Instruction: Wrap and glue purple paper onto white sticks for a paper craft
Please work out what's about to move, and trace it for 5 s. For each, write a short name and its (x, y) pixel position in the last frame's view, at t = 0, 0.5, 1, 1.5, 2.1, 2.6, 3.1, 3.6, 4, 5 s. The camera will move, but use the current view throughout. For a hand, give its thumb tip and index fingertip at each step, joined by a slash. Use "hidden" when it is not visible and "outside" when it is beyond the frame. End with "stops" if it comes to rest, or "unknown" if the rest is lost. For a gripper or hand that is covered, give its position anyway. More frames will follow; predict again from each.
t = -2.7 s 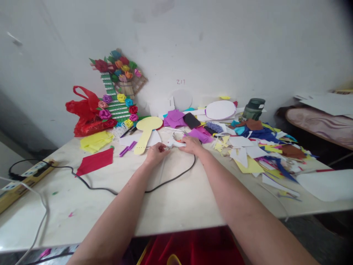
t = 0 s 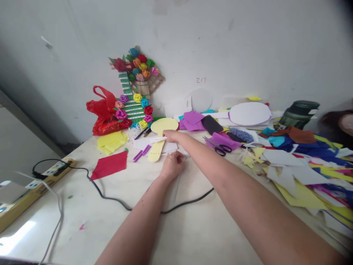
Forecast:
purple crepe paper strip: (223, 141) (223, 141) (223, 141) (223, 141) (217, 139) (216, 140) (215, 143) (215, 140) (220, 141) (186, 142)
black-handled scissors: (220, 148) (220, 148) (220, 148) (220, 148) (220, 148) (220, 148) (222, 145) (225, 163) stops
left hand: (181, 164)/(184, 159) (181, 163)/(184, 159) (178, 163)/(182, 157) (177, 159)/(180, 155) (186, 157)/(185, 151) (186, 152)/(184, 149) (187, 152)/(182, 145) (186, 152)/(182, 144) (187, 152)/(184, 146) (186, 143)/(188, 144)
right hand: (167, 139)/(163, 136) (173, 149)/(167, 137) (172, 149)/(166, 141) (170, 141)/(167, 137) (225, 144)/(224, 142) (222, 149)/(220, 145) (217, 144)/(216, 140) (221, 143)/(220, 141) (235, 141)/(232, 141) (191, 153)/(190, 154)

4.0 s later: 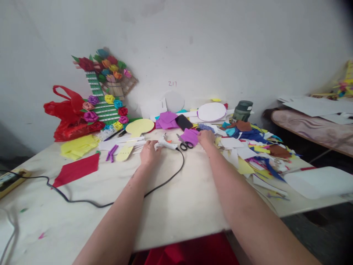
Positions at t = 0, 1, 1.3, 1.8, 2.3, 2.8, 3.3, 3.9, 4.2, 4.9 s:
purple crepe paper strip: (190, 136) (158, 138) (166, 142) (170, 141) (169, 138) (167, 141) (162, 149) (164, 159) stops
left hand: (160, 147)/(158, 142) (158, 139)/(160, 139) (156, 140)/(157, 138) (160, 142)/(160, 139) (156, 140)/(156, 139) (154, 137)/(153, 139) (143, 136)/(145, 147) (152, 143)/(151, 152) (152, 143)/(147, 153) (161, 151)/(155, 139)
right hand: (200, 135)/(199, 135) (162, 146)/(162, 148) (181, 135)/(180, 135) (189, 138)/(189, 137) (187, 131)/(186, 127) (184, 135)/(181, 131) (177, 140)/(179, 142) (161, 142)/(162, 139) (160, 143)/(162, 144) (163, 137)/(165, 138)

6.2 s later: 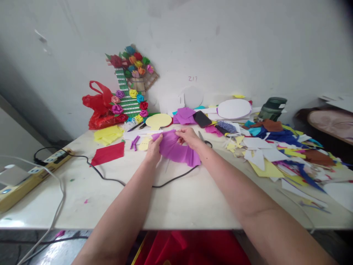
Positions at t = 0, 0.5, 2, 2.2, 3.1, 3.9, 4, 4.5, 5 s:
left hand: (164, 134)/(164, 135) (160, 133)/(161, 132) (162, 134)/(161, 141) (161, 134)/(162, 139) (156, 132)/(162, 139) (167, 141)/(166, 143) (168, 143)/(167, 139) (165, 140)/(159, 140) (169, 141)/(167, 144)
right hand: (175, 133)/(177, 135) (174, 131)/(176, 133) (177, 136)/(182, 139) (178, 137)/(182, 139) (179, 138)/(182, 140) (178, 139)/(181, 140) (178, 140)/(182, 141) (178, 140)/(180, 141) (177, 139)/(179, 140)

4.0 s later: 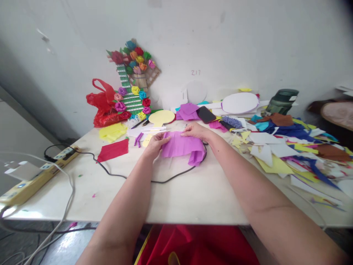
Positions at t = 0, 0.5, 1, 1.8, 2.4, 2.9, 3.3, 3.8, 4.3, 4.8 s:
purple crepe paper strip: (183, 146) (183, 146) (184, 145) (190, 138) (193, 146) (195, 149) stops
white paper stick: hidden hidden hidden hidden hidden (163, 135) (163, 135) (173, 134) (177, 142) (174, 137)
left hand: (171, 139)/(170, 136) (168, 136)/(162, 136) (172, 137)/(170, 141) (170, 136)/(168, 140) (175, 139)/(173, 141) unknown
right hand: (181, 136)/(185, 137) (181, 136)/(184, 137) (180, 134)/(182, 136) (196, 123)/(200, 125) (185, 129)/(187, 129) (181, 133)/(185, 135) (181, 135)/(184, 137) (180, 135)/(184, 138) (178, 135)/(179, 137) (178, 138)/(176, 135)

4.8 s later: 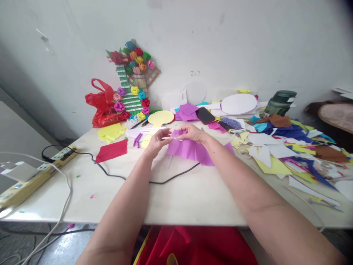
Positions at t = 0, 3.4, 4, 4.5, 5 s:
purple crepe paper strip: (193, 151) (188, 152) (188, 151) (189, 148) (189, 136)
white paper stick: (173, 138) (169, 134) (166, 132) (160, 132) (160, 133)
left hand: (172, 139)/(171, 130) (170, 135)/(166, 133) (168, 132)/(163, 128) (168, 134)/(166, 136) (165, 131)/(164, 137)
right hand: (177, 139)/(175, 135) (175, 132)/(174, 131) (176, 132)/(173, 129) (181, 139)/(181, 138) (195, 129)/(196, 128)

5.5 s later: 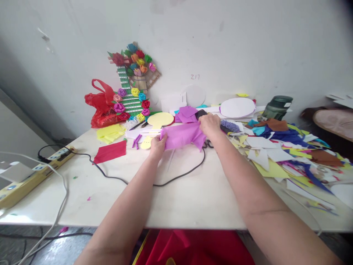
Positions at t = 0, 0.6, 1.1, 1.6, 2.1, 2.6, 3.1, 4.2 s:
purple crepe paper strip: (184, 136) (188, 137) (184, 140) (183, 138) (186, 135) (184, 138) (185, 139) (174, 133)
black-handled scissors: (207, 144) (207, 144) (207, 144) (207, 144) hidden hidden (214, 122) (189, 126)
left hand: (167, 134)/(168, 139) (169, 136)/(168, 141) (168, 136)/(168, 141) (166, 135)/(166, 141) (166, 136)/(167, 140) (165, 136)/(166, 141) (169, 136)/(167, 141) (174, 137)/(169, 138)
right hand: (202, 123)/(199, 124) (202, 124)/(196, 125) (204, 137)/(203, 136) (208, 141)/(207, 136) (210, 134)/(211, 129) (216, 125)/(215, 125) (209, 123)/(210, 125) (181, 131)/(183, 130)

